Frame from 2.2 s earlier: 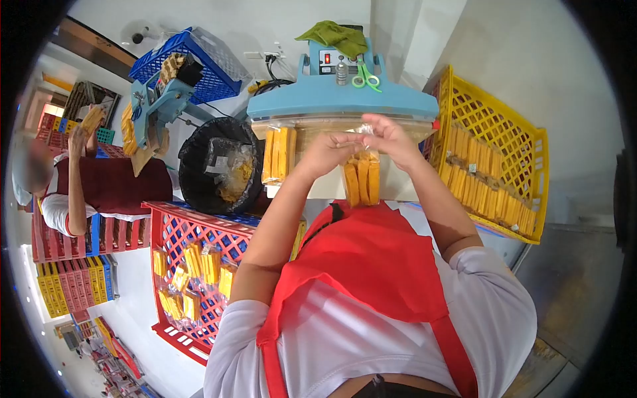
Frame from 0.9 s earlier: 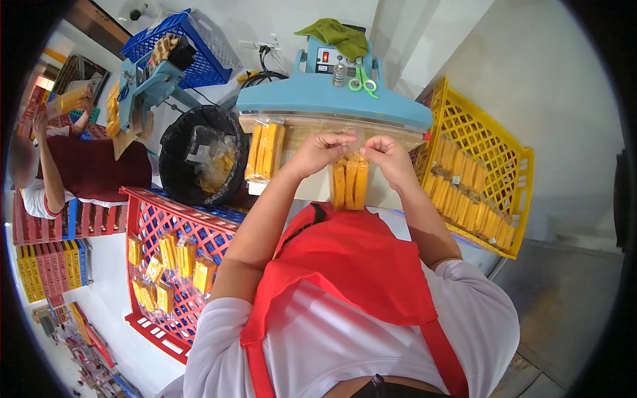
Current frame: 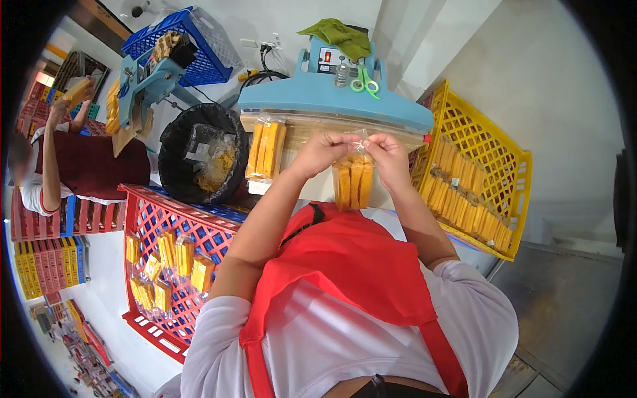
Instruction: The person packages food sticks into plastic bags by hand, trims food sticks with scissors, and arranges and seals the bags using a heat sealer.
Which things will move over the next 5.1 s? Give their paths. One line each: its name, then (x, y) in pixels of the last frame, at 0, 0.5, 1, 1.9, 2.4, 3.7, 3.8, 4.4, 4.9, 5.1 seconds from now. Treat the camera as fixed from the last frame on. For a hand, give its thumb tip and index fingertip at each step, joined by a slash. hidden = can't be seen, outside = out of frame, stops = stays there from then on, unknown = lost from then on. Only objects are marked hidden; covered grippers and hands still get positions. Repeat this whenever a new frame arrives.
clear bag of yellow food sticks: (353, 181) (357, 183) (356, 170) (355, 156) (316, 152) (286, 151) (293, 153) stops
clear bag of yellow food sticks: (201, 274) (201, 274) (201, 274) (201, 274) (201, 274) (198, 262) (198, 261) (175, 256) (184, 171) (205, 140)
left hand: (354, 149)/(360, 140) (355, 156)/(362, 146) (350, 142)/(349, 135) (348, 124)/(345, 123) (241, 173)/(246, 177) (201, 273)/(186, 259) (204, 272)/(186, 259) (163, 266)/(170, 250) (181, 188)/(213, 190) (198, 176)/(159, 161)
right hand: (367, 143)/(365, 138) (368, 156)/(364, 158) (369, 136)/(368, 137) (361, 143)/(368, 133) (320, 138)/(332, 126) (269, 168)/(271, 159) (245, 181)/(245, 173) (178, 235)/(171, 217) (197, 159)/(193, 162) (226, 127)/(212, 140)

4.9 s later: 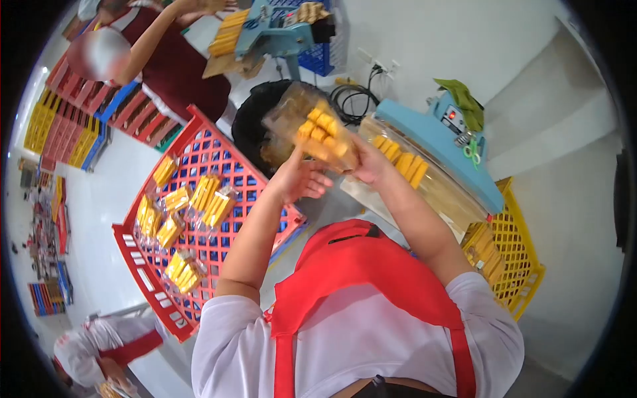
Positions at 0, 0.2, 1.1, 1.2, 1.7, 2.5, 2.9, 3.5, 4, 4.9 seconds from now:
clear bag of yellow food sticks: (320, 134) (369, 123) (419, 117) (404, 101) (310, 74) (321, 73) (320, 110) (340, 104) (290, 87) (271, 64)
left hand: (306, 146)/(331, 167) (356, 150)/(313, 109) (389, 103)/(360, 63) (365, 79)/(344, 46) (276, 69)/(312, 57) (336, 107)/(271, 55) (346, 139)/(265, 73) (295, 76)/(331, 59) (277, 83)/(298, 70) (248, 54)/(265, 49)
right hand: (345, 133)/(330, 132) (389, 125)/(366, 127) (432, 127)/(403, 119) (418, 116)/(391, 107) (319, 94)/(322, 51) (327, 109)/(327, 67) (325, 126)/(326, 75) (312, 69)/(298, 24) (254, 77)/(264, 94) (282, 72)/(277, 51)

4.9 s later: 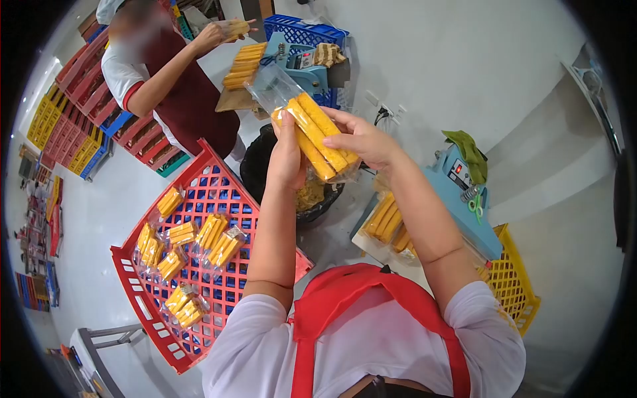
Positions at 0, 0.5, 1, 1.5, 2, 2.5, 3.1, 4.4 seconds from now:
clear bag of yellow food sticks: (315, 135) (330, 142) (341, 132) (353, 131) (360, 141) (477, 235) (475, 269) (462, 285)
left hand: (285, 113)/(298, 106) (310, 126)/(316, 117) (312, 130)/(309, 110) (345, 136)/(353, 121) (331, 145)/(360, 130) (469, 236)/(473, 208) (480, 251)/(480, 248) (472, 259)/(473, 259)
right hand: (323, 143)/(312, 113) (343, 129)/(329, 125) (366, 123)/(345, 118) (368, 119)/(357, 106) (389, 101)/(387, 88) (481, 245)/(492, 230) (488, 267)/(486, 265) (480, 271)/(481, 272)

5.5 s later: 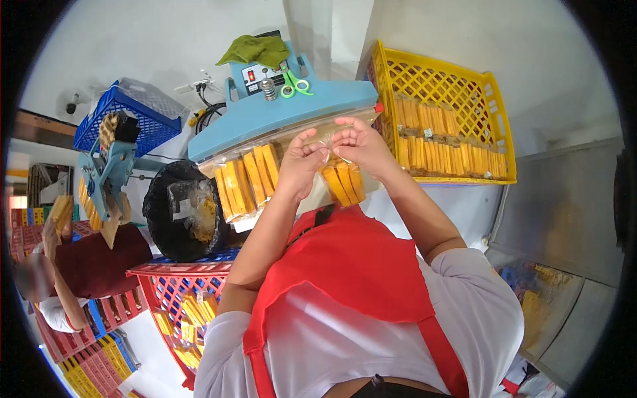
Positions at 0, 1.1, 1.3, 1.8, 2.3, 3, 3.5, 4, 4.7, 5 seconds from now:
clear bag of yellow food sticks: (342, 181) (336, 181) (337, 181) (335, 180) (335, 179) (334, 159) (320, 155) (299, 161) (293, 168) (295, 162)
left hand: (325, 149)/(315, 131) (311, 149)/(311, 143) (316, 151)/(319, 142) (318, 155)/(325, 148) (322, 156)/(327, 149) (327, 143)/(321, 133) (309, 140)/(290, 132) (257, 231)/(258, 231) (236, 262)/(242, 264) (238, 254)/(244, 257)
right hand: (338, 150)/(336, 123) (338, 144)/(333, 141) (337, 144)/(331, 140) (336, 139)/(331, 130) (334, 150)/(333, 153) (333, 125)/(332, 126) (320, 134)/(322, 126) (302, 138)/(308, 131) (293, 138)/(293, 134) (298, 136)/(300, 131)

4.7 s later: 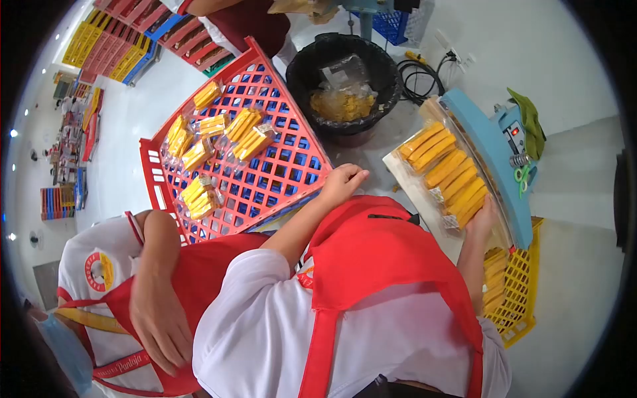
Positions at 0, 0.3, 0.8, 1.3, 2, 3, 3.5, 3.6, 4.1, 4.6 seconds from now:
left hand: (365, 174)/(361, 180) (376, 174)/(371, 179) (385, 181)/(378, 185) (409, 188)/(404, 194) (417, 180)/(411, 187) (384, 194)/(385, 189) (307, 170)/(306, 175) (289, 163)/(292, 169) (257, 151)/(259, 150) (241, 146)/(241, 147)
right hand: (487, 194)/(487, 190) (488, 196)/(488, 194) (484, 195)/(486, 194) (494, 217)/(491, 217) (470, 325)/(470, 324) (484, 320)/(482, 317) (492, 320)/(488, 322) (494, 319)/(490, 320) (460, 326)/(458, 329) (453, 330)/(454, 331)

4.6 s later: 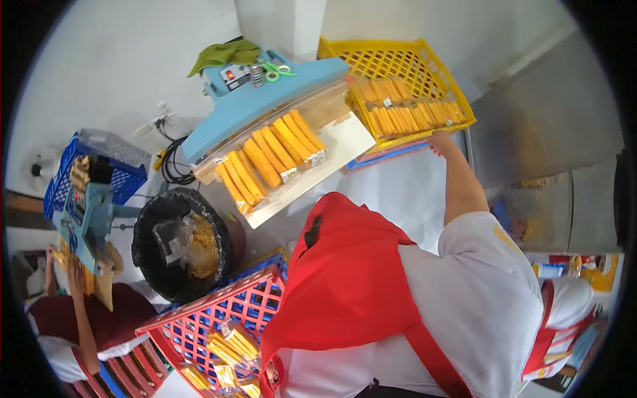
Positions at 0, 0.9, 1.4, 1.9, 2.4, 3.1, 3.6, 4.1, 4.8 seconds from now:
clear bag of yellow food sticks: (242, 341) (251, 169) (267, 130) (223, 170) (208, 168) (209, 158) (207, 140) (214, 156) (217, 187)
left hand: (244, 353)/(245, 352) (258, 289)/(251, 294) (263, 154)/(201, 165) (255, 155)/(165, 134) (196, 170)/(155, 139) (198, 158)/(193, 138) (226, 158)/(183, 147) (224, 171)/(191, 144) (272, 183)/(161, 213)
right hand: (428, 142)/(429, 139) (279, 186)/(279, 223) (311, 123)/(272, 121) (268, 126)/(248, 166) (253, 117)/(224, 153) (268, 129)/(232, 143) (261, 155)/(230, 114) (270, 144)/(231, 129) (256, 149)/(232, 179)

